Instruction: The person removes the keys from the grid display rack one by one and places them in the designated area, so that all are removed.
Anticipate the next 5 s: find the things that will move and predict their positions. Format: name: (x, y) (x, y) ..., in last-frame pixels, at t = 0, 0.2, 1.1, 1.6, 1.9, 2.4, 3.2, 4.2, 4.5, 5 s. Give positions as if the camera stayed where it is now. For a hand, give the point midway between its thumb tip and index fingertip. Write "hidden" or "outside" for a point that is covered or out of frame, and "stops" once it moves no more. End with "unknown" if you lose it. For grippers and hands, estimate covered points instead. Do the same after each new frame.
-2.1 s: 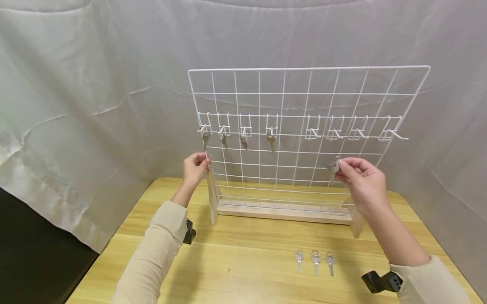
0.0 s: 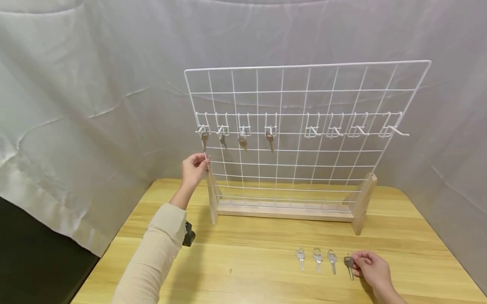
left hand: (210, 158) (210, 158) (209, 159) (209, 159) (210, 158) (203, 154) (196, 136) (204, 131) stops
right hand: (354, 258) (351, 257) (350, 253) (369, 213) (387, 162) (383, 148) stops

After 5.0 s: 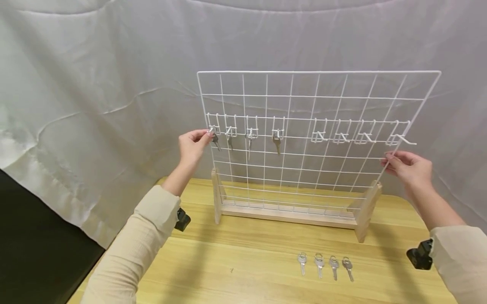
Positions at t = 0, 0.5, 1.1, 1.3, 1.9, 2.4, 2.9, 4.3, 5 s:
silver key with ring: (215, 140) (212, 141) (207, 140) (207, 141) (217, 168) (224, 194) (222, 222) (222, 256) (223, 251)
left hand: (212, 133) (211, 133) (205, 129) (204, 132) (214, 160) (222, 185) (221, 213) (224, 246) (223, 243)

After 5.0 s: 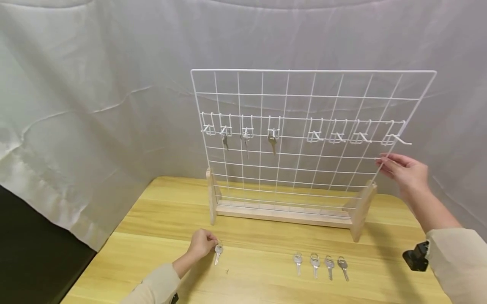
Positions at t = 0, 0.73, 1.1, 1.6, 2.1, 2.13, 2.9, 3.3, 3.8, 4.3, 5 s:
silver key with ring: (225, 141) (225, 141) (225, 141) (225, 141) (225, 141) (225, 141) (225, 141) (226, 140) (226, 142) (225, 145) (226, 155)
left hand: (218, 243) (217, 242) (216, 242) (218, 214) (222, 175) (222, 172) (224, 135) (225, 135) (224, 136) (222, 138) (221, 148)

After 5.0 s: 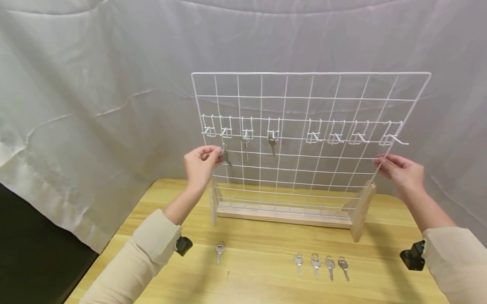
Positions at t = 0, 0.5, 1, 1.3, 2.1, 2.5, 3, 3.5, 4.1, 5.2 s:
silver key with ring: (226, 156) (233, 184) (240, 216) (237, 228) (238, 252) (235, 255) (239, 251) stops
left hand: (222, 150) (230, 178) (236, 209) (236, 221) (239, 242) (236, 244) (237, 242) (238, 238) (239, 269) (236, 270)

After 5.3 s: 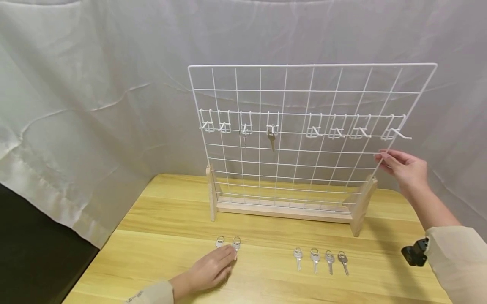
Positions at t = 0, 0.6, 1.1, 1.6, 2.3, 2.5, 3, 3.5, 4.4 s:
silver key with ring: (244, 136) (244, 136) (244, 136) (244, 136) (244, 140) (246, 144) (243, 147) (250, 157) (261, 222)
left hand: (235, 260) (234, 195) (234, 152) (240, 135) (244, 135) (244, 135) (240, 137) (246, 151) (260, 214)

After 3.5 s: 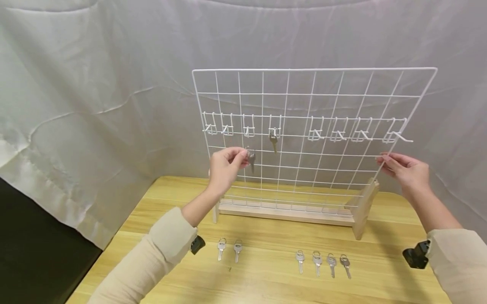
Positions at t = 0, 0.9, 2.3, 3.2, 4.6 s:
silver key with ring: (252, 160) (263, 224) (258, 256) (258, 256) (257, 252)
left hand: (249, 153) (262, 216) (256, 247) (259, 242) (257, 281)

